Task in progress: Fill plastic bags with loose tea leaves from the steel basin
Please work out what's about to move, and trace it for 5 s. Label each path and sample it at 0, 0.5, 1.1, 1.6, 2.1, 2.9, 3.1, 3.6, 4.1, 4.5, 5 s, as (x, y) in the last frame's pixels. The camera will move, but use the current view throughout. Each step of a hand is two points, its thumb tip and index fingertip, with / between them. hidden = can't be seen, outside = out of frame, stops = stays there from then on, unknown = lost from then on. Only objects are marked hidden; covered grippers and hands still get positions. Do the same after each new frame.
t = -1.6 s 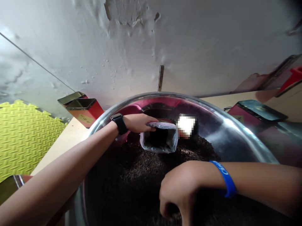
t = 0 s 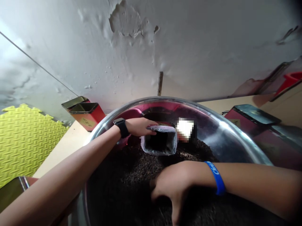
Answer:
red tea tin lined with a plastic bag: (159, 141) (158, 139) (158, 138) (158, 141) (158, 140) (157, 136) (157, 135) stops
right hand: outside/(156, 205) (152, 182)/(154, 171) (150, 170)/(150, 167) outside/(159, 197) (166, 216)/(169, 193) (152, 153)/(155, 147) (155, 147)/(157, 143) (153, 148)/(155, 146) (153, 154)/(154, 148) (150, 155)/(152, 147) (154, 155)/(154, 147)

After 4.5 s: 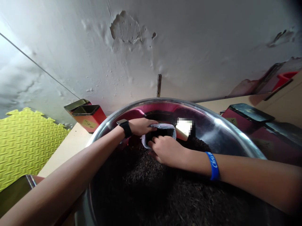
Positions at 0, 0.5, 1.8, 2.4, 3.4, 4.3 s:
right hand: (151, 153)/(153, 146) (155, 154)/(155, 146) (155, 157)/(155, 148) (154, 157)/(155, 149) (150, 152)/(151, 150) (158, 165)/(151, 165)

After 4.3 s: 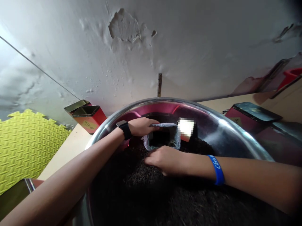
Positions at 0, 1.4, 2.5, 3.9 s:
left hand: (159, 128)/(162, 126) (159, 130)/(162, 127) (159, 135)/(162, 129) (159, 135)/(161, 129)
right hand: (159, 168)/(152, 167) (159, 174)/(153, 176) (160, 180)/(156, 181) (162, 198)/(158, 185)

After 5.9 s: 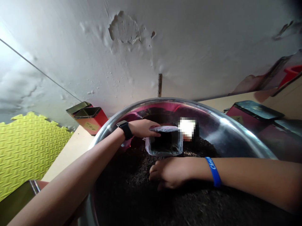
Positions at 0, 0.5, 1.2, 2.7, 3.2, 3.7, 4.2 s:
red tea tin lined with a plastic bag: (164, 141) (165, 141) (164, 135) (165, 134) (165, 137) (166, 139) (165, 140)
right hand: (162, 191)/(155, 183) (176, 213)/(165, 197) (162, 145)/(160, 146) (156, 151)/(156, 148) (157, 175)/(158, 172) (176, 196)/(173, 179) (189, 218)/(174, 196)

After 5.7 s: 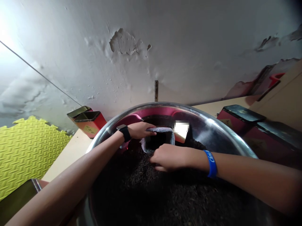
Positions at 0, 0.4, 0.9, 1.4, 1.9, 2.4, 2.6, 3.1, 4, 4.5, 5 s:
left hand: (157, 134)/(159, 129) (157, 134)/(159, 130) (157, 135)/(159, 130) (156, 137)/(157, 131) (156, 141)/(157, 132) (156, 142)/(158, 132) (155, 142)/(158, 132) (156, 141)/(159, 131) (155, 133)/(155, 131) stops
right hand: (156, 169)/(157, 166) (169, 211)/(156, 185) (150, 192)/(153, 183) (152, 156)/(151, 151) (151, 161)/(150, 156) (152, 162)/(151, 155) (152, 163)/(151, 155) (153, 164)/(151, 156) (151, 216)/(140, 191) (152, 216)/(156, 200) (151, 148)/(152, 146)

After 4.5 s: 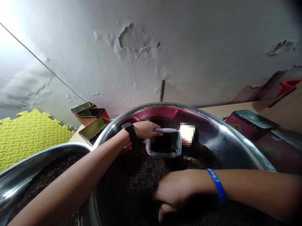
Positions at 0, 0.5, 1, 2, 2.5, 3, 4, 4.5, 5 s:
right hand: (161, 224)/(163, 205) (159, 150)/(160, 148) (177, 223)/(157, 186) (156, 189)/(153, 178) (167, 225)/(168, 211) (161, 150)/(162, 146) (154, 157)/(157, 152) (156, 194)/(156, 181) unknown

